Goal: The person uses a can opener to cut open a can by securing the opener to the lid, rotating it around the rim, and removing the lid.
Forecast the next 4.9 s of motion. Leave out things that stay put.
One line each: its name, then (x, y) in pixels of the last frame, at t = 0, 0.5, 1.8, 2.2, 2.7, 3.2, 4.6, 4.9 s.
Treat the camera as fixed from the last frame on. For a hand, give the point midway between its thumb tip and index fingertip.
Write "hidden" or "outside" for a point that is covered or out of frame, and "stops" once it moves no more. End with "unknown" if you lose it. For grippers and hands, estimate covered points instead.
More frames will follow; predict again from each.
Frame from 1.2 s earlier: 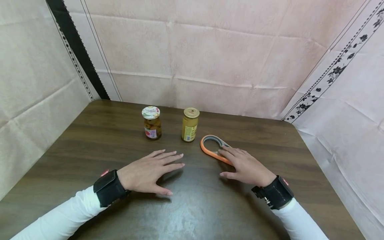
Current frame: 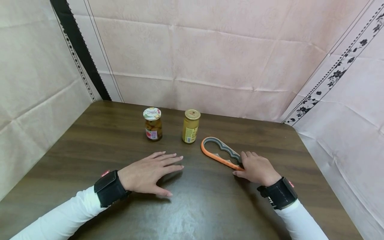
orange and gray jar opener: (224, 153) (225, 153) (224, 152) (224, 154) (222, 155) (222, 152) (220, 162) (220, 162)
right hand: (236, 168) (239, 170) (237, 164) (238, 164) (237, 161) (239, 156) (233, 161) (232, 161)

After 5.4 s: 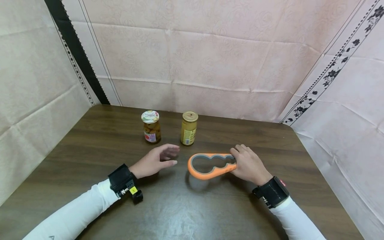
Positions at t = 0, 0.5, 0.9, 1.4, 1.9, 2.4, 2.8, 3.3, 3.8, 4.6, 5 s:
left hand: (177, 155) (178, 148) (177, 142) (177, 136) (179, 133) (183, 131) (185, 127) (187, 126) (190, 127) (192, 129) (193, 130)

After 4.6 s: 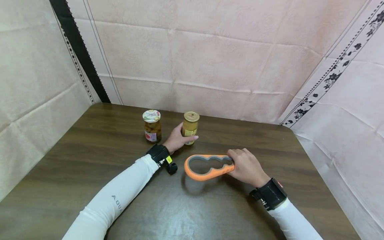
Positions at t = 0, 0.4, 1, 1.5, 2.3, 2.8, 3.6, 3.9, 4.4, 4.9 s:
yellow jar with gold lid: (190, 129) (190, 129) (190, 131) (189, 133) (189, 136) (190, 136) (189, 139) (190, 141) (190, 143) (190, 145)
left hand: (193, 129) (193, 130) (193, 133) (193, 136) (193, 140) (193, 140) (193, 142) (194, 144) (194, 146) (194, 148)

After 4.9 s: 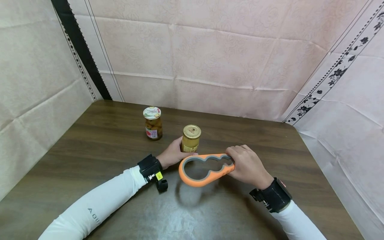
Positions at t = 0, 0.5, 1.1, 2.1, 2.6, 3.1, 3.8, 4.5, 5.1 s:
yellow jar with gold lid: (191, 142) (191, 144) (191, 145) (191, 148) (192, 149) (192, 151) (193, 154) (194, 156) (195, 159)
left hand: (195, 146) (195, 147) (195, 148) (195, 152) (196, 154) (196, 156) (198, 159) (199, 163) (201, 164)

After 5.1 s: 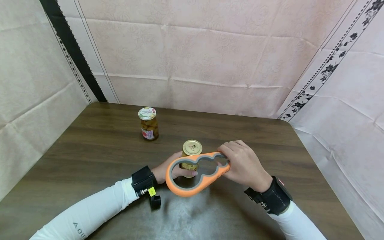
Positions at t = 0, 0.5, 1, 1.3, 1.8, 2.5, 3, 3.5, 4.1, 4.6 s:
orange and gray jar opener: (205, 169) (203, 167) (202, 164) (201, 163) (199, 160) (198, 157) stops
yellow jar with gold lid: (191, 158) (193, 160) (194, 162) (194, 163) (195, 164) stops
left hand: (197, 163) (201, 167) (210, 153) (209, 153) (205, 167) (206, 169) stops

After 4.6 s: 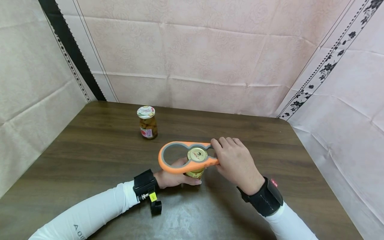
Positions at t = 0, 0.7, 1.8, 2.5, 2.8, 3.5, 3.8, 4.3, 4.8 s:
right hand: (216, 150) (217, 157) (218, 159) (218, 158) (218, 157) stops

